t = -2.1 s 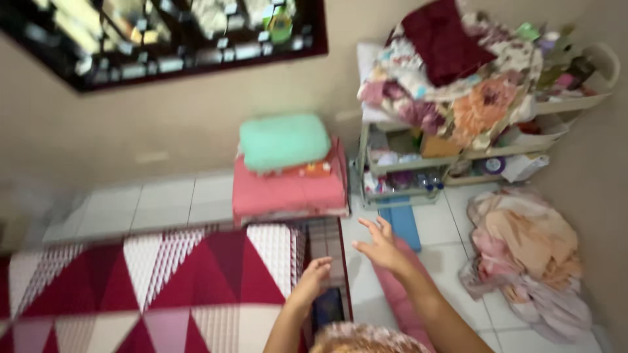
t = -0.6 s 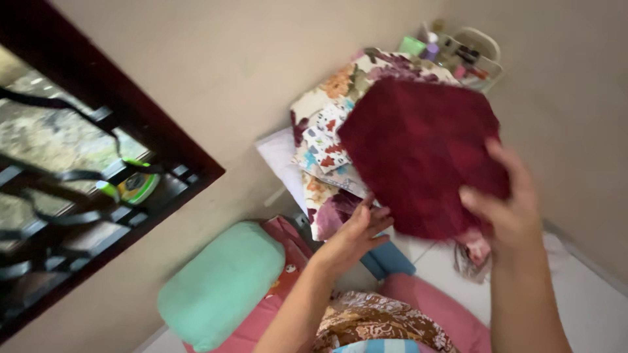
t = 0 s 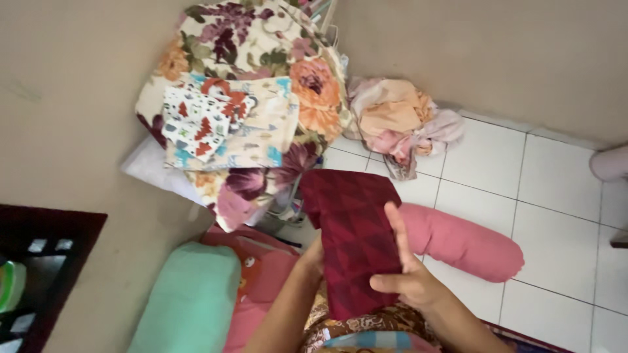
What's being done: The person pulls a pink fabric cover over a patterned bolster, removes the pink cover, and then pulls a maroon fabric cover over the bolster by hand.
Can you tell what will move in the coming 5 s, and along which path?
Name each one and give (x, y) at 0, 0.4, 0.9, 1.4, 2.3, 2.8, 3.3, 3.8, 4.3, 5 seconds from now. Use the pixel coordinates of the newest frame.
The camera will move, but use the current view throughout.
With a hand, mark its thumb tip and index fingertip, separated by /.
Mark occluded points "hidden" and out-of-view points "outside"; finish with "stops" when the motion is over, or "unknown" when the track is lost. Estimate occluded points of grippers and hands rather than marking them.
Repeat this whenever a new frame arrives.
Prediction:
maroon drawstring bolster cover: (353, 235) (352, 253) (348, 266) (347, 277) outside outside outside outside outside outside
folded pink cloth: hidden hidden hidden hidden hidden hidden hidden (348, 306) (377, 333) outside
left hand: (340, 219)/(359, 219) (349, 226)/(372, 226) (334, 240)/(354, 236) (324, 261)/(343, 252) outside/(401, 343) outside outside outside outside outside
right hand: (374, 286)/(387, 209) (361, 317)/(355, 249) (366, 326)/(345, 267) (375, 320)/(348, 269) outside outside outside outside outside outside

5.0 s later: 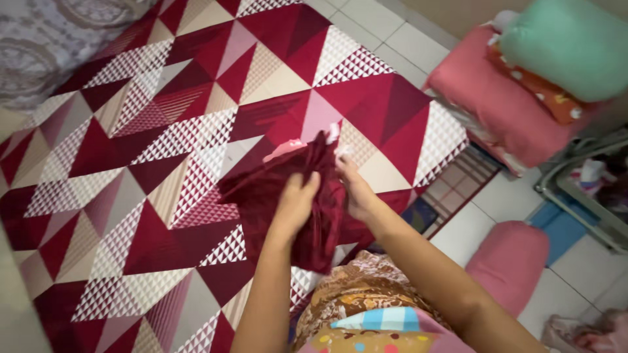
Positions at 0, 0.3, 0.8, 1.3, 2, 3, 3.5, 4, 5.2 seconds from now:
maroon drawstring bolster cover: (319, 206) (276, 181) (310, 203) (325, 223) (439, 257) (481, 210) (477, 203) (470, 220) (350, 232)
pink bolster cover: (505, 270) (505, 270) (505, 270) (505, 270) (505, 270) (505, 270) (512, 259) (470, 304) (401, 208)
folded maroon pillowcase: (253, 201) (264, 204) (270, 207) (270, 207) (270, 207) hidden hidden hidden hidden
folded pink cloth: (285, 151) (239, 178) (233, 214) (233, 214) (233, 214) hidden hidden hidden hidden
left hand: (314, 176)/(308, 178) (244, 164)/(255, 162) (274, 171)/(274, 153) (306, 214)/(310, 213) (423, 253)/(427, 241) (480, 200)/(490, 203) (472, 169)/(471, 154) (476, 189)/(487, 182) (390, 167)/(405, 168)
right hand: (342, 165)/(337, 157) (331, 183)/(329, 175) (318, 182)/(323, 166) (334, 218)/(334, 206) (484, 249)/(490, 241) (504, 199)/(537, 187) (466, 202)/(475, 205) (478, 209)/(487, 214) (369, 206)/(366, 210)

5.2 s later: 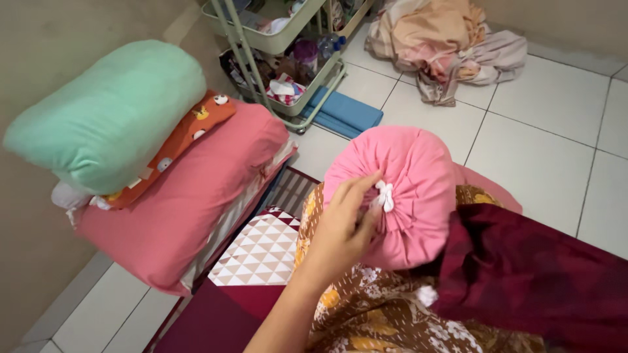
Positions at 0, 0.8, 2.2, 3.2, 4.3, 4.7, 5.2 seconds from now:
maroon drawstring bolster cover: (520, 279) (405, 268) stops
pink bolster cover: (397, 196) (406, 181) (416, 162) (412, 173) (410, 166) (419, 171) (417, 176)
left hand: (376, 212)/(376, 177) (383, 176)/(383, 171) (420, 202)/(412, 171) (412, 194)/(413, 178) (378, 176)/(389, 165) (412, 171)/(413, 162) (404, 160)/(400, 160)
right hand: (507, 243)/(515, 248) (421, 183)/(419, 166) (458, 194)/(446, 202) (472, 182)/(480, 174) (413, 180)/(426, 161) (448, 182)/(457, 181) (441, 178)/(451, 170)

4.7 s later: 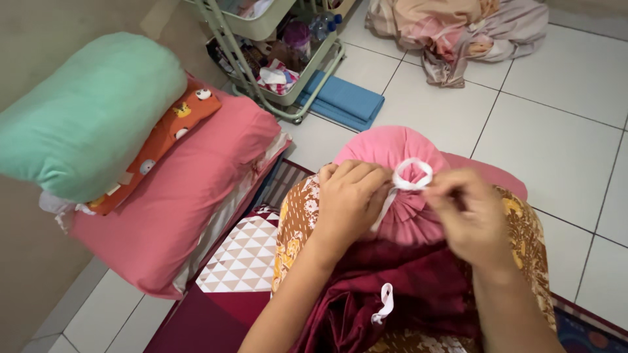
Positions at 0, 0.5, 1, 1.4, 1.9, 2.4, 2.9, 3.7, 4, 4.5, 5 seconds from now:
pink bolster cover: (397, 184) (395, 191) (390, 185) (392, 179) (410, 175) (396, 160) (394, 155) (370, 148) (371, 154) (372, 157) (411, 143)
brown patterned bolster: hidden hidden hidden hidden (410, 195) (392, 185) (390, 199) (400, 179) (411, 173) (404, 167) (403, 178)
left hand: (389, 184)/(389, 175) (380, 172)/(376, 171) (382, 172)/(372, 170) (407, 223)/(404, 205) (368, 228)/(366, 221) (310, 188)/(301, 190) (358, 236)/(337, 166) (381, 151)/(379, 176) (423, 184)/(410, 211) (413, 176)/(411, 192) (352, 181)/(368, 146)
right hand: (431, 195)/(440, 195) (422, 193)/(433, 185) (414, 192)/(424, 186) (439, 177)/(447, 171) (475, 158)/(472, 155) (461, 213)/(479, 210) (434, 227)/(443, 180) (408, 201)/(413, 146) (426, 185)/(420, 152) (394, 222)/(394, 169) (427, 178)/(434, 183)

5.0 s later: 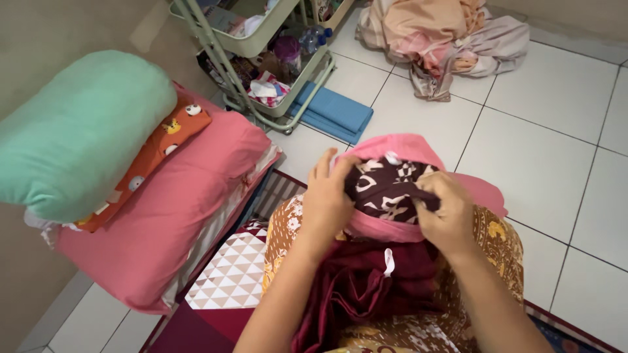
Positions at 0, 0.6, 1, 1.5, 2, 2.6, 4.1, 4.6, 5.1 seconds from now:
pink bolster cover: (397, 157) (403, 209) (379, 218) (397, 149) (375, 173) (385, 193) (384, 205) (416, 169) (428, 186)
brown patterned bolster: (391, 191) (393, 158) (388, 175) (353, 175) (398, 232) (428, 264) (383, 135) (474, 56) (494, 74)
left hand: (341, 194)/(356, 159) (346, 191)/(345, 144) (379, 175)/(381, 145) (316, 157)/(322, 145) (397, 264)/(379, 254) (431, 311)/(408, 288) (306, 140)/(306, 133) (395, 163)/(389, 137) (379, 192)/(375, 181)
right hand: (414, 191)/(420, 196) (446, 137)/(449, 138) (378, 163)/(396, 151) (407, 206)/(413, 201) (441, 213)/(434, 207) (387, 196)/(388, 180) (415, 137)/(444, 125) (533, 37)/(571, 19) outside

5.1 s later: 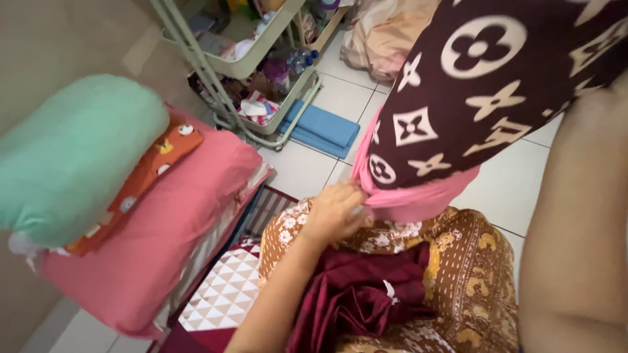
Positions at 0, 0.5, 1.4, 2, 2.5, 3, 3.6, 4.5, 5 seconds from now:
pink bolster cover: (417, 198) (328, 205) (359, 168) (426, 194) (482, 224) (474, 239) (512, 248) (455, 221) (443, 183)
brown patterned bolster: (471, 93) (379, 101) (166, 107) (237, 232) (263, 216) (269, 218) (309, 210) (273, 230) (262, 212)
left hand: (371, 206)/(367, 194) (412, 192)/(434, 170) (312, 76)/(285, 108) (278, 174)/(265, 186) (358, 220)/(350, 195) (321, 239)/(330, 228) (358, 265)/(357, 243) (340, 180)/(318, 159) (315, 234)/(334, 200)
right hand: (620, 17)/(612, 4) (436, 81)/(451, 46) (403, 134)/(404, 143) (483, 106)/(485, 119) (383, 211)/(392, 201) (447, 245)/(451, 248) (446, 293)/(457, 266) (553, 179)/(553, 177) (362, 245)/(357, 207)

